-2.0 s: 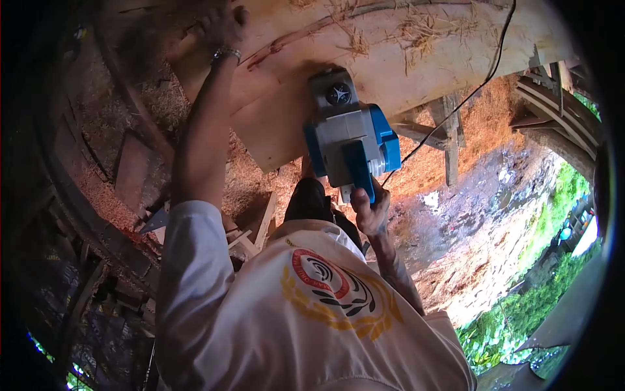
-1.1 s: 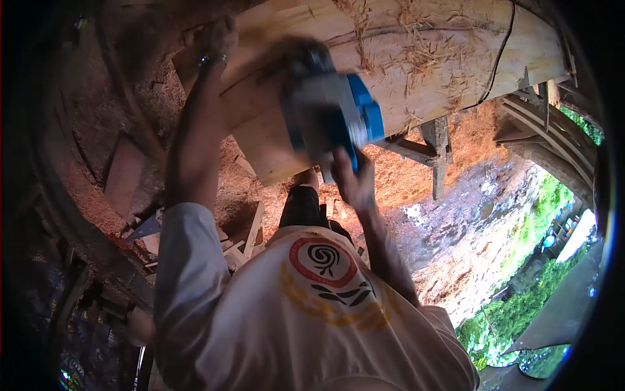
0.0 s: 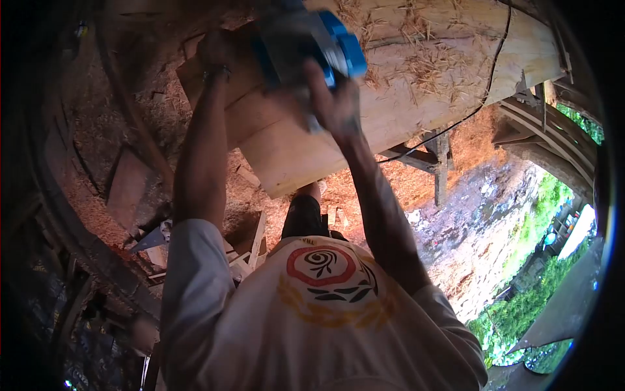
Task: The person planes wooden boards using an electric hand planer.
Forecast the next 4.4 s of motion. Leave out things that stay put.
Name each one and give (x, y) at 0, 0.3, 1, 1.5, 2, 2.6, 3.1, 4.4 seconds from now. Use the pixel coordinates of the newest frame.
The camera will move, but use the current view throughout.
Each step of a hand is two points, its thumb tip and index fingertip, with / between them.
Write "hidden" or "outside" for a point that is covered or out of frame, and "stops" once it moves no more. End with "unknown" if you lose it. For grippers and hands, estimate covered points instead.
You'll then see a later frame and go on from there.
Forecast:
blue and grey electric hand planer: (303, 49) (365, 180) (326, 18) (362, 175) (314, 38) (339, 188) (288, 62) (385, 150)
left hand: (229, 29)/(224, 28) (237, 24)/(232, 40) (233, 25)/(227, 41) (234, 22)/(231, 42) (232, 26)/(225, 39) (231, 24)/(225, 40) (221, 28)/(217, 20) (247, 15)/(236, 27)
right hand: (310, 70)/(313, 71) (373, 227)/(366, 221) (319, 33)/(334, 3) (374, 223)/(367, 220) (325, 54)/(327, 56) (349, 240)/(348, 230) (288, 87)/(299, 96) (397, 192)/(389, 192)

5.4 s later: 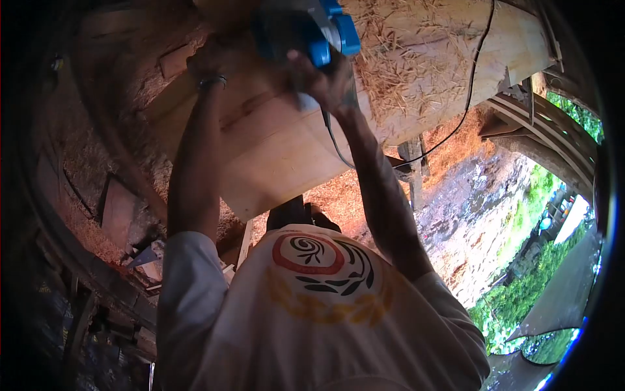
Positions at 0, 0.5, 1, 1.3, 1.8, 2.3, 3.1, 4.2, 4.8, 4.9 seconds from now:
blue and grey electric hand planer: (305, 34) (362, 186) (331, 40) (341, 64) (378, 157) (356, 33) (390, 120) (407, 123) (406, 44) (408, 91)
right hand: (296, 58)/(307, 58) (363, 231)/(366, 223) (329, 58)/(335, 58) (360, 89)/(352, 101) (392, 210)/(390, 203) (358, 29)/(364, 39) (389, 170)/(411, 161) (410, 165)/(405, 172) (424, 58)/(413, 71) (409, 128)/(412, 126)

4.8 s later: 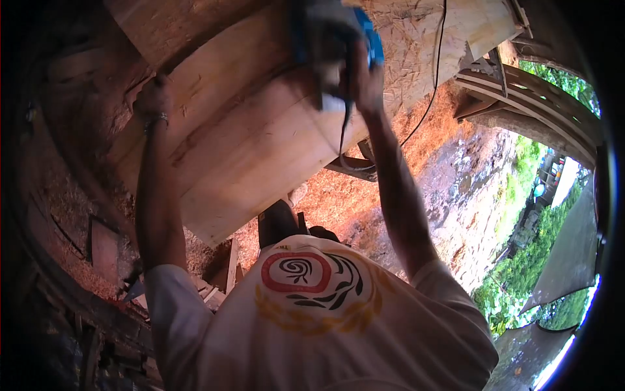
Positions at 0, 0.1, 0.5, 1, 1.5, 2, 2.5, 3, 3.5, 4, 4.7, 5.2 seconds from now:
blue and grey electric hand planer: (332, 41) (348, 90) (368, 136) (350, 14) (347, 145) (342, 12) (339, 43) (311, 67) (300, 28) (290, 107) (306, 146) (379, 195)
left hand: (161, 74)/(157, 85) (160, 74)/(156, 86) (160, 74)/(155, 87) (161, 74)/(158, 86) (159, 73)/(157, 86) (159, 75)/(159, 87) (160, 73)/(159, 86) (159, 75)/(159, 87) (161, 76)/(160, 86) (159, 75)/(160, 85) (160, 74)/(159, 86) (208, 40)/(198, 27)
right hand: (353, 52)/(347, 68) (354, 130)/(360, 126) (385, 176)/(373, 185) outside/(365, 17) (367, 189)/(354, 188) (363, 4)/(348, 28) (341, 80)/(356, 59) (328, 98)/(321, 116) (299, 47)/(305, 61) (294, 155)/(299, 154) (309, 197)/(314, 190) (385, 245)/(383, 235)

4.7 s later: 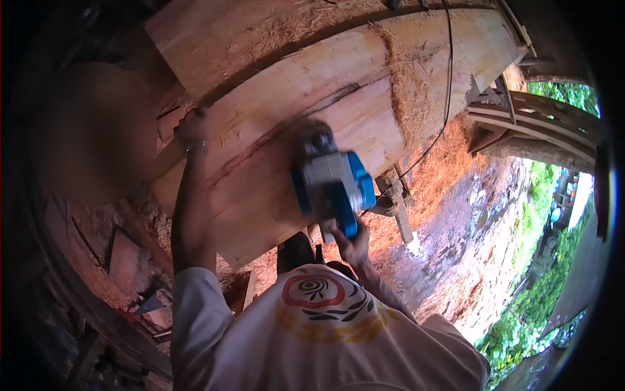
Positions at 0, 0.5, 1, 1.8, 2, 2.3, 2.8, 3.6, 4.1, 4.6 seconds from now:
blue and grey electric hand planer: (330, 179) (393, 223) (402, 170) (403, 90) (412, 162) (406, 128) (400, 38) (418, 73) (423, 89) (424, 87)
left hand: (201, 106)/(198, 117) (246, 80)/(237, 68) (298, 58)/(290, 52) (284, 58)/(278, 60) (285, 58)/(279, 59) (289, 57)/(282, 58) (283, 61)/(277, 62) (287, 59)/(280, 60) stops
right hand: (331, 223)/(336, 218) (399, 267)/(397, 260) (406, 209)/(404, 208) (406, 114)/(402, 118) (418, 199)/(418, 198) (409, 165)/(410, 165) (395, 41)/(396, 42) (417, 87)/(414, 92) (423, 109)/(419, 113) (424, 110)/(422, 110)

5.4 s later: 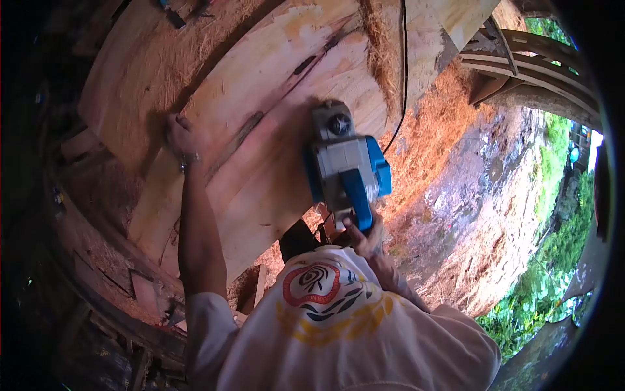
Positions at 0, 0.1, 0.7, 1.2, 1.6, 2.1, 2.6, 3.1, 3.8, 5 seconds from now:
blue and grey electric hand planer: (345, 164) (344, 160) (305, 42) (325, 181) (269, 61) (310, 199) (253, 92) (290, 130) (279, 35) (299, 6)
right hand: (343, 214)/(349, 199) (342, 212)/(349, 196) (300, 67)/(310, 54) (326, 235)/(335, 225) (258, 81)/(274, 71) (314, 247)/(323, 236) (249, 123)/(265, 121) (289, 174)/(301, 167) (268, 48)/(286, 48) (286, 14)/(305, 23)

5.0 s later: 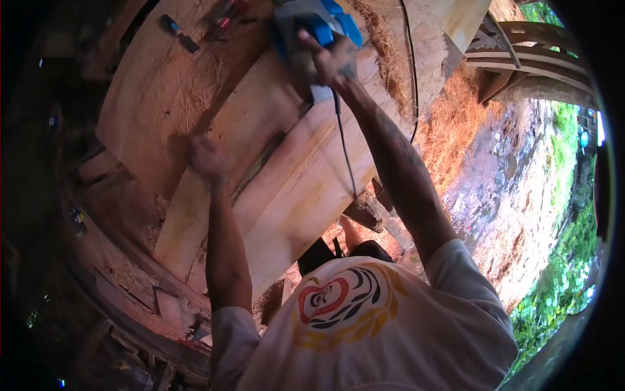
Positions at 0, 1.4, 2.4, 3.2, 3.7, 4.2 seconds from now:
blue and grey electric hand planer: (311, 29) (366, 65) (363, 28) (469, 273) (492, 247) (523, 224)
left hand: (204, 138)/(202, 140) (203, 138)/(200, 138) (204, 139)/(201, 138) (363, 238)/(358, 231) (403, 233)/(394, 229) (469, 167)/(462, 162)
right hand: (300, 39)/(317, 45) (363, 81)/(372, 82) (356, 35)/(361, 38) (477, 294)/(470, 291) (499, 258)/(494, 259) (531, 235)/(525, 236)

